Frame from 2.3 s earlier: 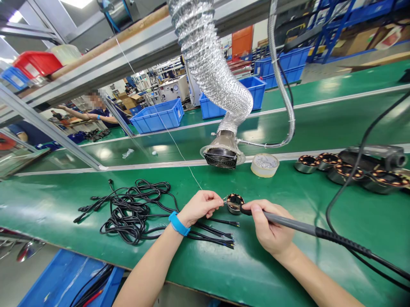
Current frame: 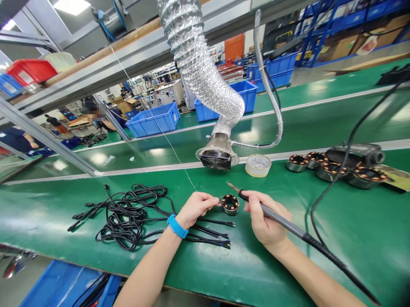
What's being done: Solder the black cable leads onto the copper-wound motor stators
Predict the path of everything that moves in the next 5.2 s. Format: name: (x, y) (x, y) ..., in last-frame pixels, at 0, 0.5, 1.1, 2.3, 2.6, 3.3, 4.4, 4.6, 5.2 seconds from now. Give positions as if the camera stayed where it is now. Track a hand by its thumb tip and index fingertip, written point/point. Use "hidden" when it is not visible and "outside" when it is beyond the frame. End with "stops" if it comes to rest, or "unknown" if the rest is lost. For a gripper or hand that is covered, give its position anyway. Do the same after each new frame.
grey soldering iron: (272, 214) (308, 179) (291, 166) (245, 210) (242, 210) (242, 209) (251, 208) (248, 207) (238, 202)
copper-wound motor stator: (230, 205) (206, 187) (203, 178) stops
copper-wound motor stator: (297, 163) (297, 163) (295, 164) (231, 203) (231, 203) (231, 204) (235, 201) (232, 201) (221, 207)
black power cable: (169, 200) (165, 200) (189, 207) (189, 185) stops
black power cable: (214, 222) (214, 222) (214, 222) (214, 222) (214, 222) (214, 222) (210, 221) (199, 211) (197, 211)
thin solder wire: (172, 148) (155, 158) (148, 163) (179, 145) (179, 145) (179, 145) (179, 145) (165, 151) (149, 150)
left hand: (220, 198)/(219, 206) (197, 177)/(198, 182) (190, 178)/(189, 179) (218, 208)/(215, 213) (222, 189)/(223, 200) (223, 194)/(223, 205) (230, 221)/(224, 220) (222, 205)/(220, 200) (220, 198)/(219, 202)
right hand: (250, 197)/(242, 193) (298, 167)/(299, 157) (287, 163)/(286, 156) (232, 210)/(229, 194) (229, 208)/(229, 194) (230, 208)/(228, 193) (234, 205)/(238, 189) (230, 205)/(234, 189) (222, 196)/(225, 186)

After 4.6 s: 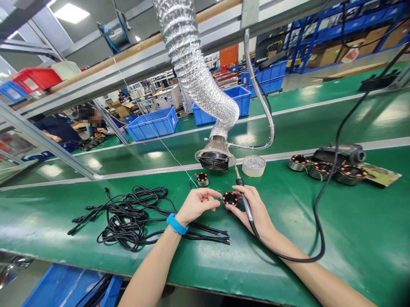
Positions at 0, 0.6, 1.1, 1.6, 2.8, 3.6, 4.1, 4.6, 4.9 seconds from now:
grey soldering iron: (246, 205) (237, 200) (234, 205) (233, 207) (248, 207) (251, 208) (229, 205) (228, 207) (227, 209)
copper-wound motor stator: (231, 200) (220, 205) (222, 201) (220, 202) (222, 203) (222, 203) (218, 205) stops
black power cable: (200, 210) (199, 210) (202, 213) (198, 211) (158, 220) stops
thin solder wire: (170, 152) (155, 151) (159, 153) (172, 153) (164, 151) (164, 150) (166, 153) stops
left hand: (221, 203)/(219, 199) (219, 196)/(218, 201) (219, 204)/(219, 209) (219, 201)/(217, 207) (209, 193)/(209, 197) (209, 192)/(209, 196) (215, 198)/(215, 203) stops
right hand: (229, 204)/(232, 188) (221, 194)/(224, 185) (218, 200)/(221, 189) (222, 199)/(219, 190) (229, 198)/(223, 199) (232, 198)/(226, 198) (220, 197)/(213, 186) (220, 199)/(211, 187) (219, 201)/(210, 191)

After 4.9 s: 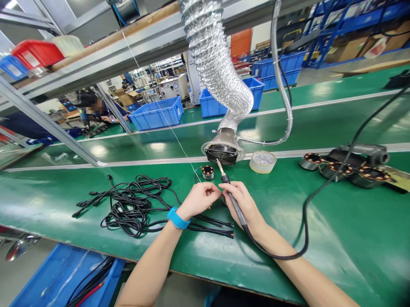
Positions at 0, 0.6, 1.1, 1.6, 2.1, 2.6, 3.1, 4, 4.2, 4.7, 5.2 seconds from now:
grey soldering iron: (235, 204) (253, 206) (264, 213) (268, 208) (264, 213) (237, 203) (235, 207) (243, 206) (245, 207) (250, 202) (242, 203)
copper-wound motor stator: (224, 199) (230, 198) (230, 197) (230, 197) (230, 197) (227, 197) (228, 196) (230, 195) stops
left hand: (222, 193)/(220, 198) (216, 193)/(214, 196) (215, 193)/(213, 195) (216, 193)/(214, 196) (216, 193)/(214, 196) (225, 193)/(220, 198) (227, 197)/(223, 199) (224, 197)/(218, 200) (226, 199)/(220, 201) stops
right hand: (227, 195)/(219, 184) (236, 193)/(233, 184) (240, 200)/(234, 200) (244, 198)/(238, 197) (240, 198)/(235, 191) (228, 194)/(221, 180) (228, 199)/(218, 188) (232, 200)/(227, 189) (232, 199)/(230, 188) (232, 201)/(237, 179) (231, 202)/(232, 182)

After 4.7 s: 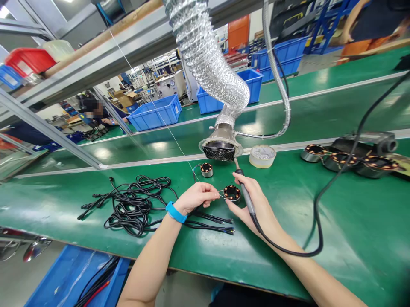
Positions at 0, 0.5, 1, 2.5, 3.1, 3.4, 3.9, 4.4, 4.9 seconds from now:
grey soldering iron: (247, 198) (240, 199) (280, 214) (277, 222) (276, 217) (268, 210) (236, 199) (239, 200) (235, 201)
right hand: (230, 198)/(234, 175) (229, 199)/(229, 178) (255, 199)/(245, 200) (251, 205)/(241, 206) (253, 201)/(242, 200) (248, 195)/(240, 188) (228, 196)/(222, 179) (231, 198)/(224, 182) (230, 195)/(221, 182)

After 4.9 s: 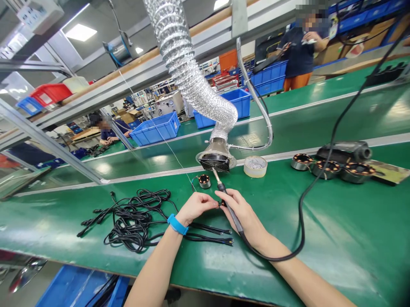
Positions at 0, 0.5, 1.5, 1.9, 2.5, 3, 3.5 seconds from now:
grey soldering iron: (231, 211) (234, 212) (248, 206) (253, 208) (247, 215) (250, 214) (244, 213)
copper-wound motor stator: (204, 181) (204, 181) (204, 181) (204, 178) (184, 154) (192, 149) (177, 150)
copper-wound motor stator: (224, 204) (222, 204) (210, 192) (211, 190) (189, 157) (197, 152) (182, 155)
black power cable: (192, 186) (192, 186) (192, 186) (195, 212) (180, 189) (183, 179) (172, 181)
black power cable: (161, 223) (161, 221) (189, 218) (193, 218) (174, 194) (177, 186) (174, 187)
thin solder wire: (175, 157) (157, 157) (143, 160) (193, 136) stops
left hand: (221, 203)/(219, 208) (220, 203)/(219, 208) (175, 173)/(181, 174) (215, 201)/(210, 192) (191, 163)/(187, 162) (189, 155)/(187, 156) (142, 206)/(152, 189)
right hand: (226, 205)/(216, 192) (225, 204)/(218, 192) (238, 196)/(234, 185) (242, 196)/(240, 185) (241, 203)/(236, 191) (243, 201)/(237, 190) (231, 201)/(229, 191)

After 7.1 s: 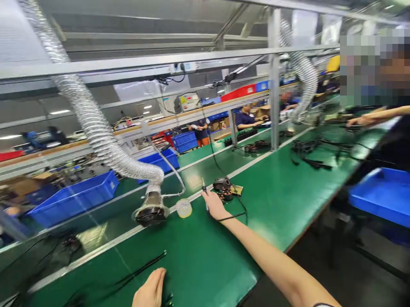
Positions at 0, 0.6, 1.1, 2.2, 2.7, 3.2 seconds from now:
grey soldering iron: (206, 200) (200, 202) (202, 212) (199, 217) (203, 221) (198, 235)
copper-wound motor stator: hidden hidden (203, 219) (193, 217) (194, 228) (190, 244)
black power cable: (138, 272) (138, 272) (115, 281) hidden hidden (156, 276)
right hand: (208, 199)/(201, 195) (201, 204)/(194, 198) (204, 217)/(195, 209) (194, 222)/(192, 211) (195, 230)/(196, 212) (190, 241)/(190, 225)

